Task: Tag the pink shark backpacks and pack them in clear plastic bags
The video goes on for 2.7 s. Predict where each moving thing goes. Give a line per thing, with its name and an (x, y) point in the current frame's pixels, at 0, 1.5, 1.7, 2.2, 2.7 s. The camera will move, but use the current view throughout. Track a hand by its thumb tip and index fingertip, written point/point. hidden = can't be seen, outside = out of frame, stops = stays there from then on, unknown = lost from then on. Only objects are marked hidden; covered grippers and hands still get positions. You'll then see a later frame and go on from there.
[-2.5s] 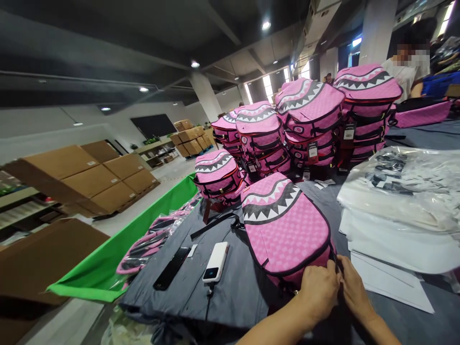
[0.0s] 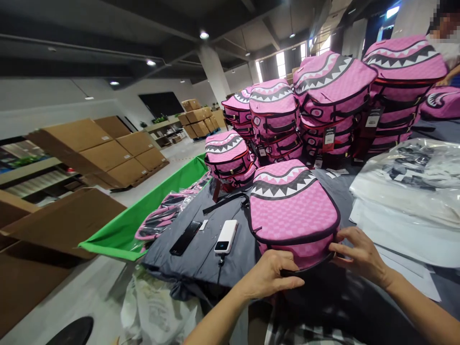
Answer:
translucent white wrapping sheet: hidden (362, 324) (331, 333) (300, 289) (324, 306)
left hand: (304, 281)/(295, 284) (354, 318)/(355, 323) (320, 323)/(321, 319) (285, 279)/(285, 279) (311, 288)/(309, 285)
right hand: (329, 253)/(325, 249) (356, 332)/(347, 306) (335, 314)/(341, 312) (315, 282)/(316, 281) unknown

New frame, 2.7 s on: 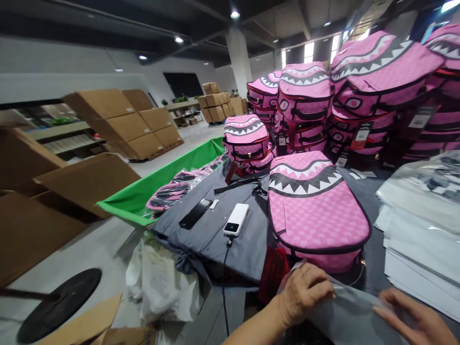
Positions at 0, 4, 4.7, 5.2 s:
pink shark backpack: (316, 213) (315, 189) (321, 198) (312, 200)
translucent white wrapping sheet: (349, 314) (330, 214) (341, 230) (320, 259)
left hand: (334, 291)/(330, 287) (296, 213)/(290, 208) (306, 226)/(301, 232) (301, 259)/(299, 267)

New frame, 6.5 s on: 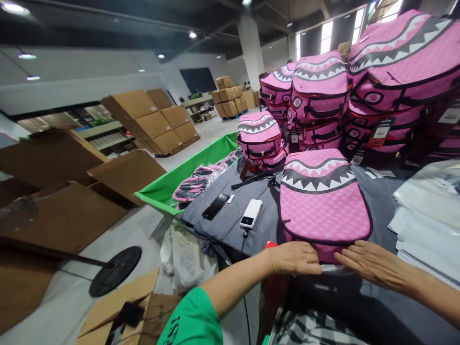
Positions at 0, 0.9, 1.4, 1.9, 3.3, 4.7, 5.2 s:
translucent white wrapping sheet: (329, 268) (329, 274) (332, 273) (354, 265) (357, 262) (382, 260) (369, 248)
left hand: (316, 267)/(316, 269) (313, 277)/(310, 276) (310, 277)/(312, 277) (341, 275)/(335, 271) (346, 279)/(339, 280) (364, 267)/(358, 277) (348, 260)/(350, 263)
right hand: (353, 255)/(338, 260) (344, 265)/(348, 275) (358, 272)/(352, 277) (363, 269)/(363, 266) (376, 254)/(373, 257) (439, 303)/(430, 286) outside

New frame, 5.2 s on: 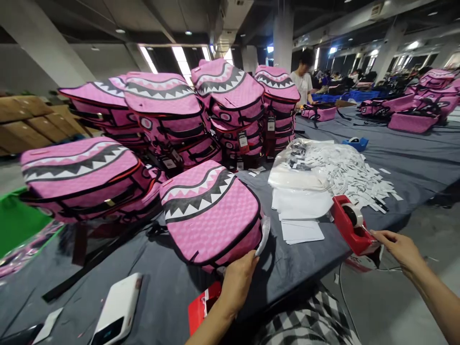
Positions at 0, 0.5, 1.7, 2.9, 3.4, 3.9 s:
pink shark backpack: (212, 216) (211, 216) (221, 215) (224, 212) (219, 229) (213, 249)
translucent white wrapping sheet: (264, 234) (262, 235) (264, 235) (250, 255) (230, 299) outside
left hand: (254, 258)/(257, 259) (257, 257)/(259, 266) (260, 257)/(262, 250) (183, 238)/(174, 236) unknown

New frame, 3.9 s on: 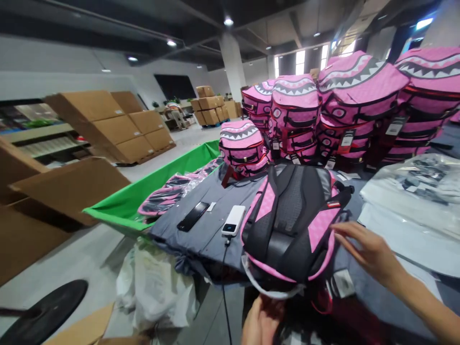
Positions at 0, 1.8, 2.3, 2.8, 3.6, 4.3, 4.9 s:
pink shark backpack: (293, 222) (294, 207) stops
translucent white wrapping sheet: (266, 289) (271, 258) stops
translucent white wrapping sheet: hidden (385, 310) (359, 298) (340, 290) (312, 254) (340, 286) (340, 277)
left hand: (260, 282)/(269, 284) (365, 306)/(373, 301) (316, 268)/(307, 257) (305, 265)/(310, 283) (300, 260)/(299, 261) (300, 258)/(299, 255) (305, 256)/(303, 261)

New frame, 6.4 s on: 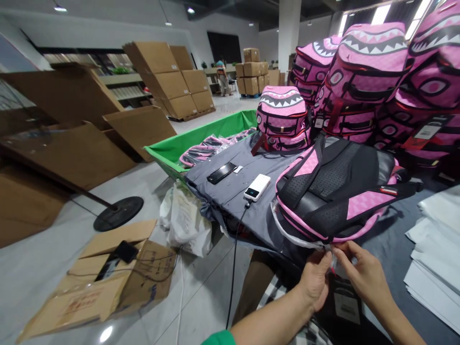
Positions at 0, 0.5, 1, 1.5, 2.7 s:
translucent white wrapping sheet: (336, 264) (365, 282) (366, 295) (373, 301) (338, 266)
left hand: (332, 253)/(337, 246) (341, 257)/(332, 256) (343, 259)/(330, 260) (349, 259)/(336, 265) (333, 248)/(331, 252)
right hand: (332, 246)/(334, 252) outside unknown

